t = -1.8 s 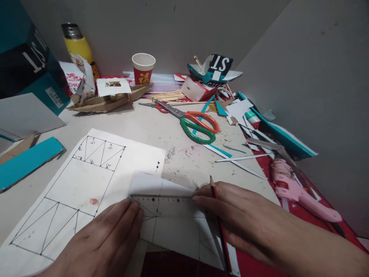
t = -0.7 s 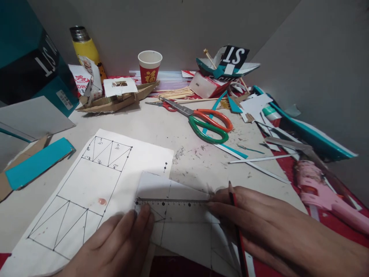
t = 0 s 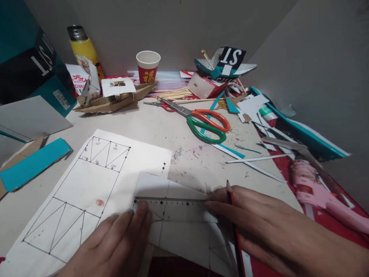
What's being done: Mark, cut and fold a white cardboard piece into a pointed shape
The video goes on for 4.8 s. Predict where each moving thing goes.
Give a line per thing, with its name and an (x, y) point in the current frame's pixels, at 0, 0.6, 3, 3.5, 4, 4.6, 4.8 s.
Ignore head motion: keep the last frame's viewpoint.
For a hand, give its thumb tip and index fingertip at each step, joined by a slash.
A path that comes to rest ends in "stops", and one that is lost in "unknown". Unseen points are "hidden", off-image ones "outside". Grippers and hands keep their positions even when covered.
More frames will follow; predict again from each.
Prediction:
clear plastic ruler: (180, 210) (180, 210) (180, 209) (180, 209) (184, 208) (171, 213) (170, 213)
red pencil: (235, 227) (235, 228) (234, 220) (234, 223) (213, 205) (188, 182) (185, 183)

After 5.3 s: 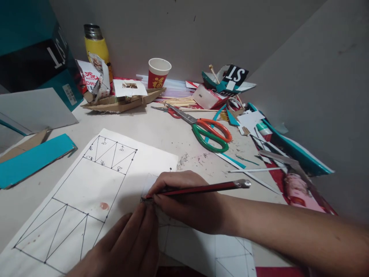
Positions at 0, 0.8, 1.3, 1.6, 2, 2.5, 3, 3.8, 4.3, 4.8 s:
clear plastic ruler: (178, 220) (178, 221) (179, 221) (178, 220) (178, 218) (179, 217) (183, 217) (187, 217) (180, 220) (177, 218)
red pencil: (197, 190) (202, 185) (207, 185) (211, 186) (222, 190) (235, 195) (245, 198) (295, 237) (255, 258) (239, 246)
left hand: (149, 254)/(157, 226) (148, 255)/(157, 230) (149, 253)/(156, 229) (148, 259)/(155, 231) (149, 253)/(157, 231) (150, 251)/(158, 231) (149, 251)/(158, 230) (147, 255)/(157, 229) (138, 269)/(159, 249) (132, 201)/(133, 186)
right hand: (159, 199)/(148, 203) (163, 197)/(159, 207) (168, 198)/(163, 208) (172, 201)/(167, 210) (179, 202)/(172, 211) (185, 203)/(178, 210) (190, 204)/(183, 209) (222, 204)/(201, 200) (234, 234)/(204, 220) (240, 234)/(204, 215)

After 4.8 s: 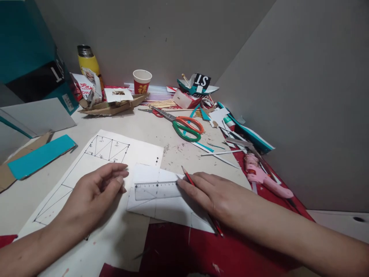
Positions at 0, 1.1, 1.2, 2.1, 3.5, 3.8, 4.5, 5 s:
clear plastic ruler: (161, 190) (176, 158) (179, 156) (177, 162) (160, 195) (161, 197) (164, 204) (165, 204)
red pencil: (202, 199) (224, 200) (232, 203) (245, 201) (182, 186) (186, 189) (195, 200) (198, 202)
white cardboard piece with pencil lines: (170, 202) (178, 213) (180, 214) (172, 201) (168, 207) (168, 207) (168, 207) (173, 204)
left hand: (126, 176)/(127, 170) (143, 198)/(136, 205) (142, 198)/(134, 205) (135, 200)/(128, 203) (125, 224)/(146, 205) (137, 225)/(145, 198) (135, 227)/(148, 196) (144, 233)/(147, 198)
right hand: (203, 192)/(180, 185) (197, 180)/(193, 182) (200, 179)/(196, 182) (195, 181)/(198, 186) (176, 209)/(168, 200) unknown

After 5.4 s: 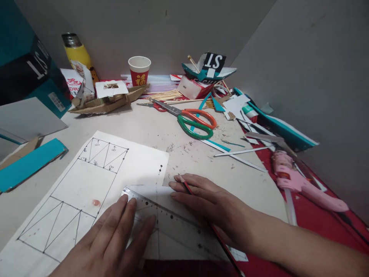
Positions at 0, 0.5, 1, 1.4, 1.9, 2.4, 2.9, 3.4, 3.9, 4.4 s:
red pencil: (212, 227) (212, 228) (208, 222) stops
left hand: (146, 266)/(150, 221) (139, 262)/(144, 224) (134, 252)/(146, 222) (138, 253)/(147, 221) (139, 255)/(147, 220) (136, 255)/(147, 222) (142, 260)/(147, 221) (143, 259)/(147, 220) (141, 259)/(147, 221) (138, 251)/(147, 220)

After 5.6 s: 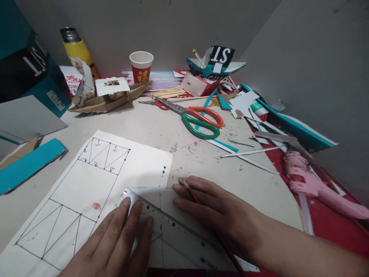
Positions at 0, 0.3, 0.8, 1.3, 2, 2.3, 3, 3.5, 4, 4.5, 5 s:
red pencil: (213, 229) (214, 230) (214, 230) (200, 206) (183, 178) (178, 181) (175, 180) (179, 178) (182, 178) (191, 181) (204, 189)
left hand: (143, 260)/(150, 226) (142, 260)/(149, 226) (141, 258)/(149, 226) (138, 255)/(149, 226) (131, 244)/(148, 222) (132, 243)/(150, 220) (130, 243)/(153, 218) (132, 245)/(153, 220) (131, 248)/(152, 224) (131, 246)/(150, 221) (132, 251)/(149, 226)

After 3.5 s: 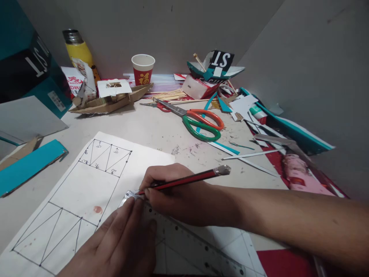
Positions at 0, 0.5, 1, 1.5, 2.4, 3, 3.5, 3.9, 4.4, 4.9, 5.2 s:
red pencil: (183, 181) (186, 180) (196, 184) (209, 192) (229, 205) (200, 189) (184, 183) (185, 183) (183, 185) stops
left hand: (134, 250)/(156, 224) (133, 253)/(155, 228) (133, 251)/(153, 225) (135, 256)/(152, 230) (139, 259)/(152, 230) (137, 248)/(152, 226) (138, 251)/(150, 223) (139, 256)/(152, 230) (141, 250)/(151, 227) (142, 253)/(152, 227) (138, 253)/(151, 229)
right hand: (151, 192)/(145, 201) (156, 196)/(153, 206) (164, 203)/(164, 215) (169, 207)/(168, 218) (179, 217)/(181, 226) (157, 198)/(147, 204) (147, 192)/(138, 198) (150, 191)/(140, 196) (145, 194)/(136, 198) stops

